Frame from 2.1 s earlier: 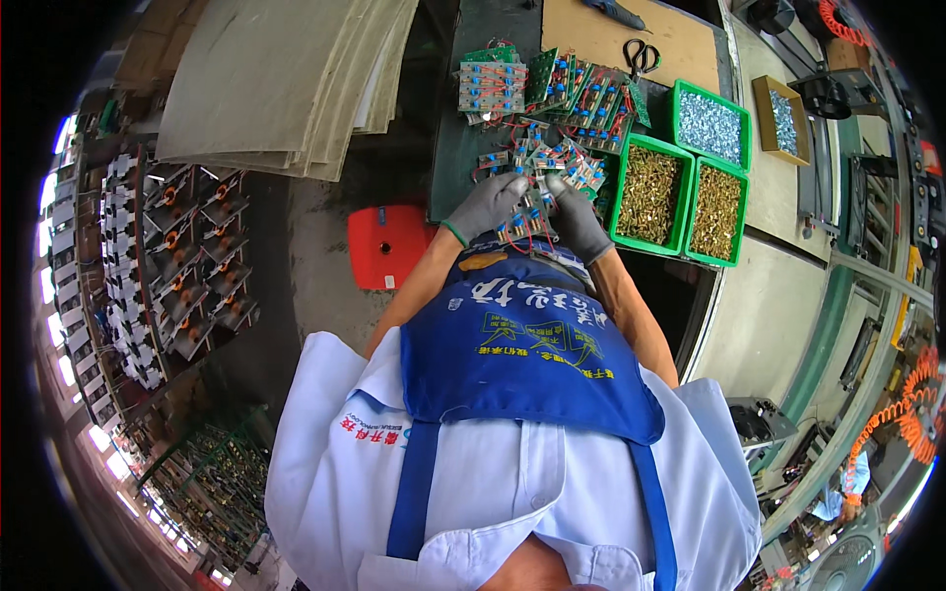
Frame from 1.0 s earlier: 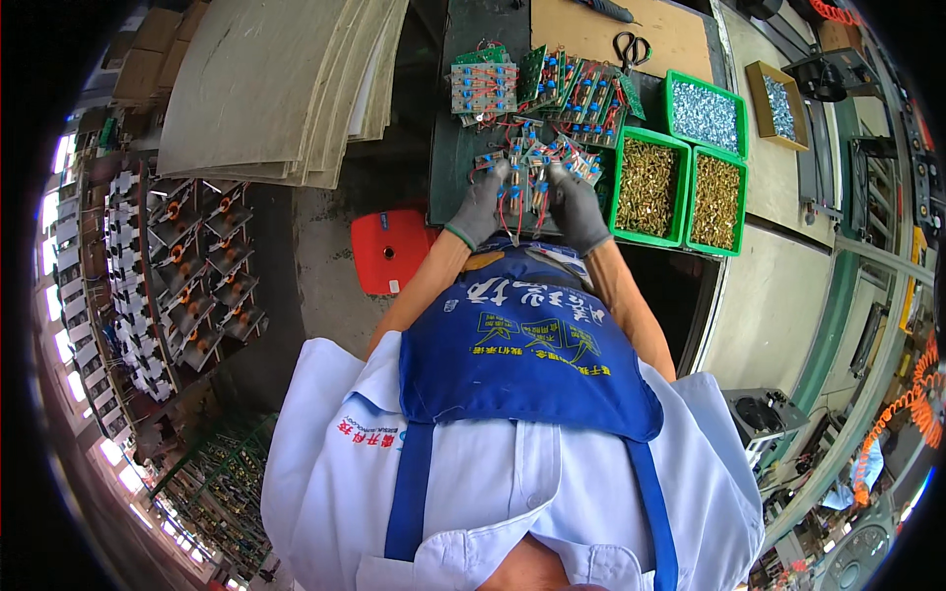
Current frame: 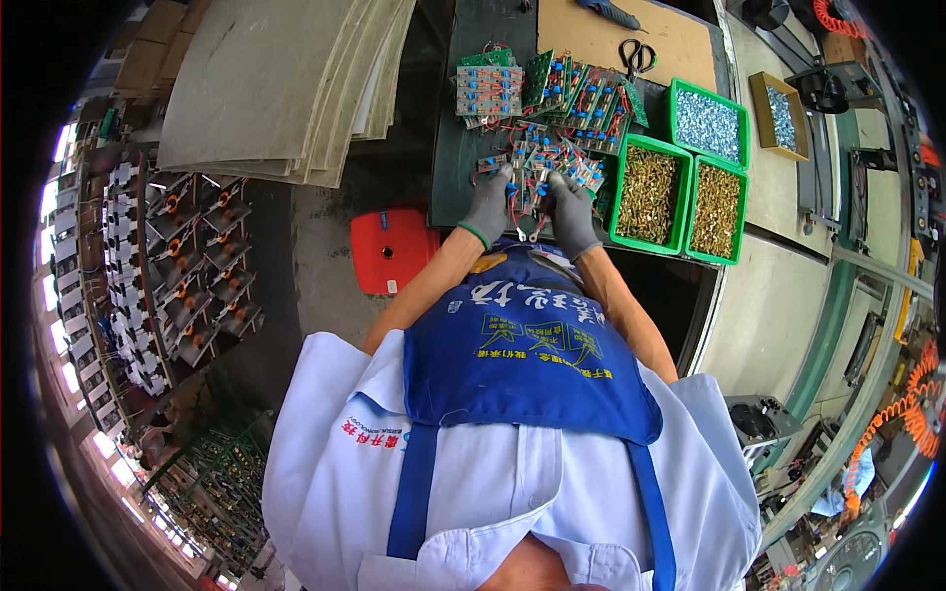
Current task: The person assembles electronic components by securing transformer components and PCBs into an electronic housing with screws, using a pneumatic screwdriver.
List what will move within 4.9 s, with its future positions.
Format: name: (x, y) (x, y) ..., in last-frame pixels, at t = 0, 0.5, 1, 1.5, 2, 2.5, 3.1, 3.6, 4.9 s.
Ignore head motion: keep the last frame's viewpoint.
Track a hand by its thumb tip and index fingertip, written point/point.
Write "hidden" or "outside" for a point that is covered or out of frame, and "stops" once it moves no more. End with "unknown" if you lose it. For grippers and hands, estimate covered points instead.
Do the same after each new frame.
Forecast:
small green circuit board with red wires: (537, 194) (560, 179) (552, 241) (584, 269) hidden hidden hidden hidden (739, 481)
small green circuit board with red wires: (517, 194) (526, 182) (548, 234) (584, 261) hidden hidden hidden hidden (739, 479)
left hand: (512, 171)/(526, 170) (522, 164)/(530, 162) (557, 224)/(560, 224) (595, 253)/(601, 254) (679, 261)/(678, 253) (701, 220)/(701, 211) (691, 205)/(687, 195) (728, 247)/(719, 236) (751, 485)/(739, 488)
right hand: (556, 171)/(544, 179) (568, 166)/(559, 163) (567, 234)/(562, 233) (586, 292)/(580, 286) (635, 422)/(634, 414) (594, 436)/(593, 431) (605, 463)/(601, 460) (580, 498)/(577, 496) (743, 550)/(750, 552)

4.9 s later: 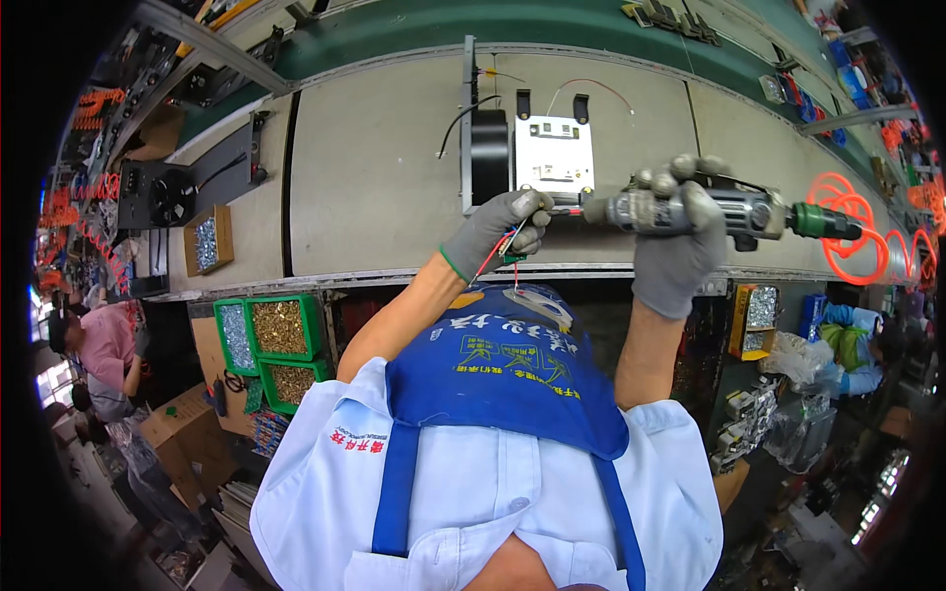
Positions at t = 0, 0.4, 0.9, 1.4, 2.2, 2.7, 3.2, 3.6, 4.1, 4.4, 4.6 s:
pneumatic screwdriver: (709, 213) (659, 182) (666, 140) (682, 141) (670, 158) (664, 126) (648, 124) (624, 116) (620, 118) (617, 122) (622, 126)
small green circuit board with red wires: (510, 242) (486, 244) (516, 219) (497, 203) (481, 180) (525, 202) (536, 209) (520, 200) (502, 190) (491, 185) (486, 182)
small green circuit board with red wires: (504, 245) (480, 247) (486, 222) (491, 201) (475, 201) hidden hidden hidden hidden hidden hidden
left hand: (528, 192)/(548, 207) (511, 190)/(524, 212) (532, 164)/(538, 178) (491, 167)/(509, 170) (470, 169)/(464, 167) (514, 218)/(506, 219) (524, 231)/(516, 230) (522, 201)/(522, 199) (520, 196)/(522, 190) (514, 183)/(511, 177) (501, 172)/(494, 168)
right hand: (699, 200)/(716, 162) (616, 170)/(634, 137) (645, 127)/(650, 105) (669, 122)/(676, 104) (639, 144)/(648, 122) (648, 112)/(646, 98) (628, 118)/(626, 104) (588, 122)/(591, 106) (580, 119)/(592, 102) (580, 123)/(593, 108) (582, 125)/(596, 111)

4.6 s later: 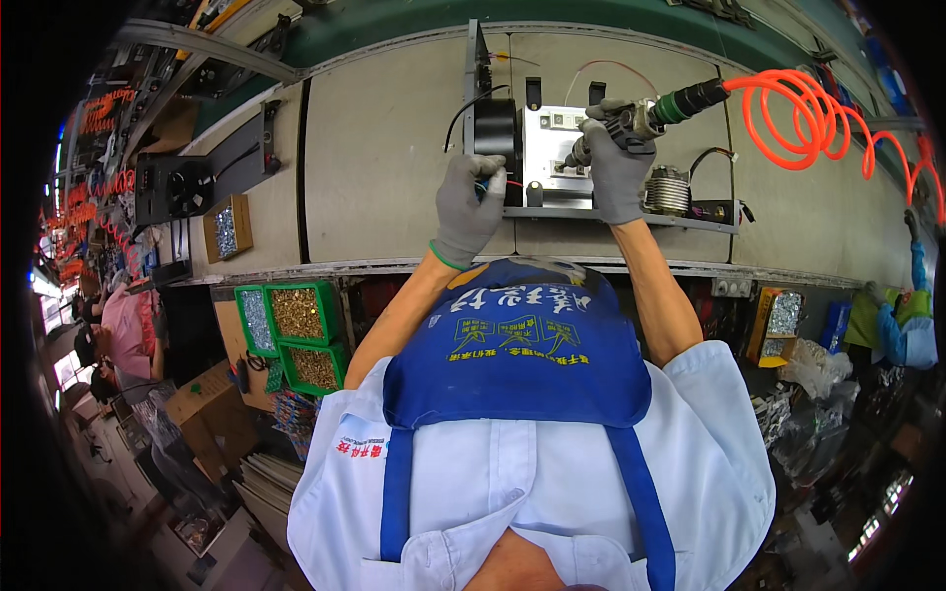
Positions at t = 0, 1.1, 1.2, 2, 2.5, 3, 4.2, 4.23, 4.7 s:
pneumatic screwdriver: (633, 124) (666, 138) (663, 136) (665, 160) (691, 147) stops
small green circuit board with red wires: (485, 186) (501, 209) (501, 210) (515, 209) (524, 190) (500, 169) (507, 181) (506, 180) (504, 171)
small green circuit board with red wires: hidden (495, 211) (495, 212) (513, 214) (497, 208) (471, 178) (485, 205) stops
left hand: (501, 175)/(492, 171) (518, 160)/(539, 168) (516, 161)/(537, 171) (517, 154)/(535, 164) (515, 184)/(524, 169) (502, 169)/(493, 169) (479, 167)/(498, 189) (479, 167)/(498, 191) (475, 167)/(491, 179)
right hand: (588, 123)/(603, 107) (632, 122)/(645, 99) (631, 123)/(643, 98) (629, 139)/(642, 114) (673, 123)/(679, 110) (681, 119)/(695, 106) (676, 121)/(692, 105) stops

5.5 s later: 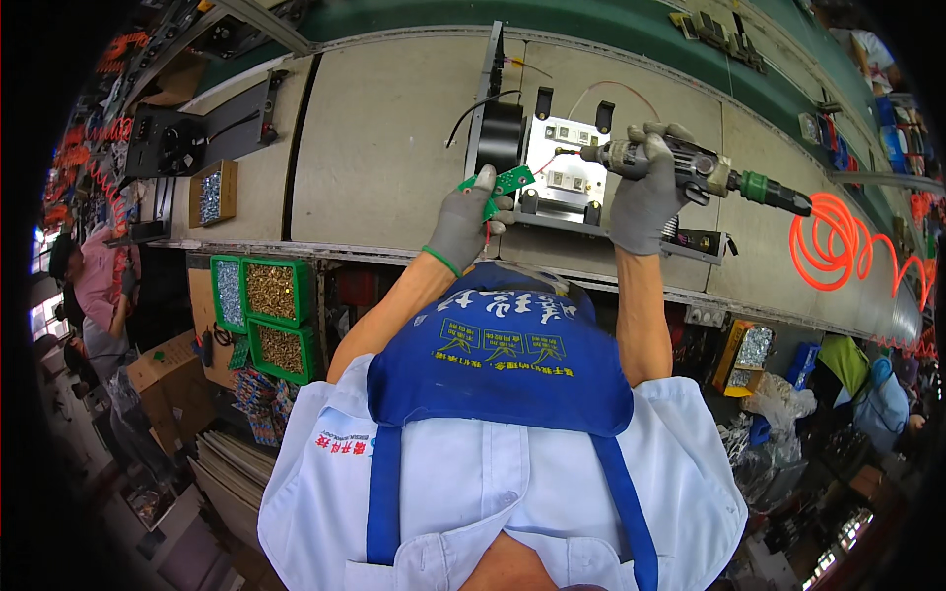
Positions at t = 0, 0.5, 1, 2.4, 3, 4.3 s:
pneumatic screwdriver: (686, 165) (646, 155) (665, 164) (664, 170) (674, 174) (676, 174)
small green circuit board with red wires: (513, 180) (516, 188) (503, 195) (506, 214) hidden (523, 224)
small green circuit board with red wires: (483, 199) (483, 201) (468, 205) (489, 181) hidden (491, 172)
left hand: (490, 169)/(498, 189) (503, 185)/(509, 196) (490, 201)/(487, 192) (515, 175)/(524, 181) (507, 202)/(495, 201) (520, 182)/(522, 180)
right hand: (653, 143)/(670, 127) (603, 140)/(621, 126) (633, 143)/(644, 129) (642, 150)/(650, 134) (648, 153)/(655, 139) (640, 154)/(652, 133)

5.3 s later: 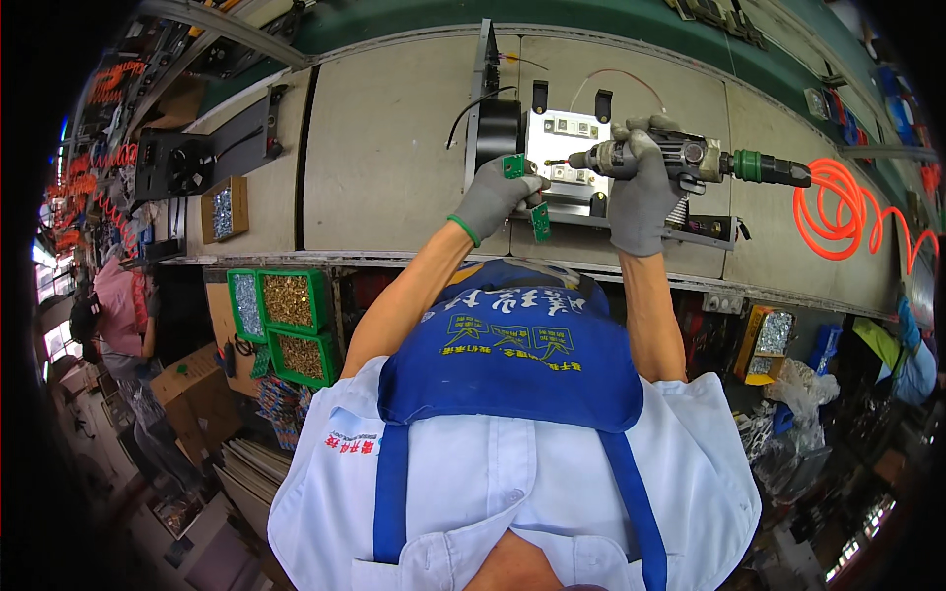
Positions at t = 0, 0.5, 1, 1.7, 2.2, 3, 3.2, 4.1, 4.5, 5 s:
pneumatic screwdriver: (681, 158) (660, 153) (610, 137) (565, 128) (579, 148) (600, 182) (607, 192) (588, 164) (576, 131) (578, 143)
small green circuit board with red wires: (516, 167) (524, 169) (540, 162) hidden hidden hidden hidden hidden hidden hidden
left hand: (540, 180)/(541, 181) (548, 184)/(541, 179) (537, 177)/(525, 164) (537, 199)/(539, 187) (558, 212)/(549, 215) stops
right hand: (638, 139)/(654, 121) (610, 138)/(625, 123) (563, 139)/(577, 120) (531, 141)/(537, 118) (538, 152)/(545, 128) (549, 168)/(563, 148) (559, 173)/(573, 155) (543, 159)/(553, 138) (539, 137)/(548, 120) (540, 143)/(545, 124)

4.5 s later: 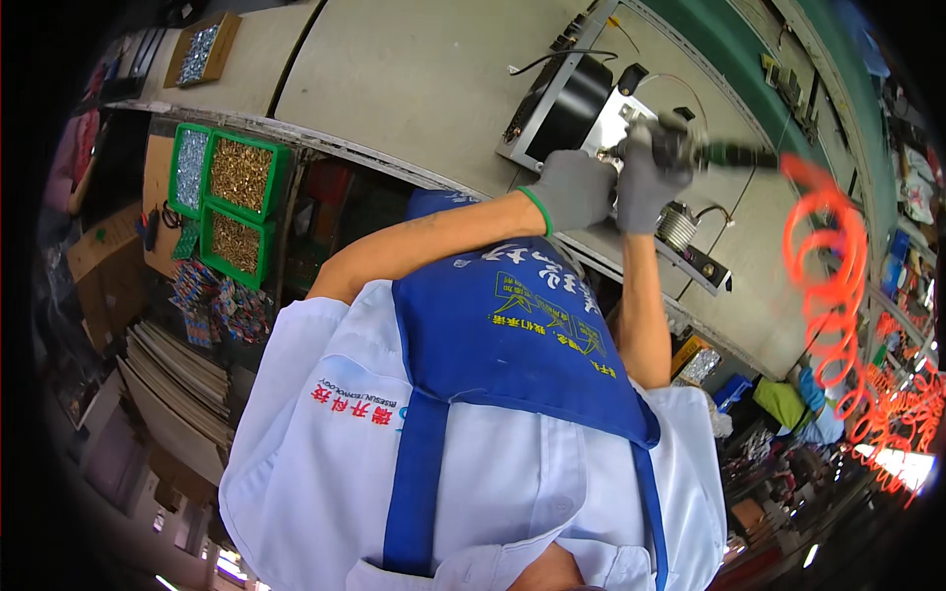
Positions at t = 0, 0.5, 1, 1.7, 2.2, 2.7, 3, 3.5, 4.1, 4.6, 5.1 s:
pneumatic screwdriver: (674, 149) (672, 161) (672, 158) (667, 153) (689, 165) (686, 156) (687, 165) (751, 210) (758, 247) (770, 241) (764, 234)
small green circuit board with red wires: hidden hidden hidden hidden hidden hidden hidden (485, 103) (574, 141) (566, 100) (595, 112)
left hand: (605, 194)/(594, 188) (604, 199)/(593, 196) (605, 193)/(594, 193) (605, 192)/(596, 189) (437, 110)/(436, 107) (259, 169)/(254, 165) (255, 165)/(251, 168) (508, 100)/(523, 109) (607, 144)/(598, 160) (597, 89)/(596, 106) (605, 81)/(597, 111)
right hand: (637, 131)/(653, 121) (634, 138)/(651, 125) (630, 135)/(644, 124) (632, 137)/(645, 125) (654, 145)/(671, 125) (655, 136)/(670, 118) (657, 142)/(671, 125) (742, 187)/(761, 151) (748, 221)/(764, 193) (758, 209)/(774, 193) (755, 205)/(768, 190)

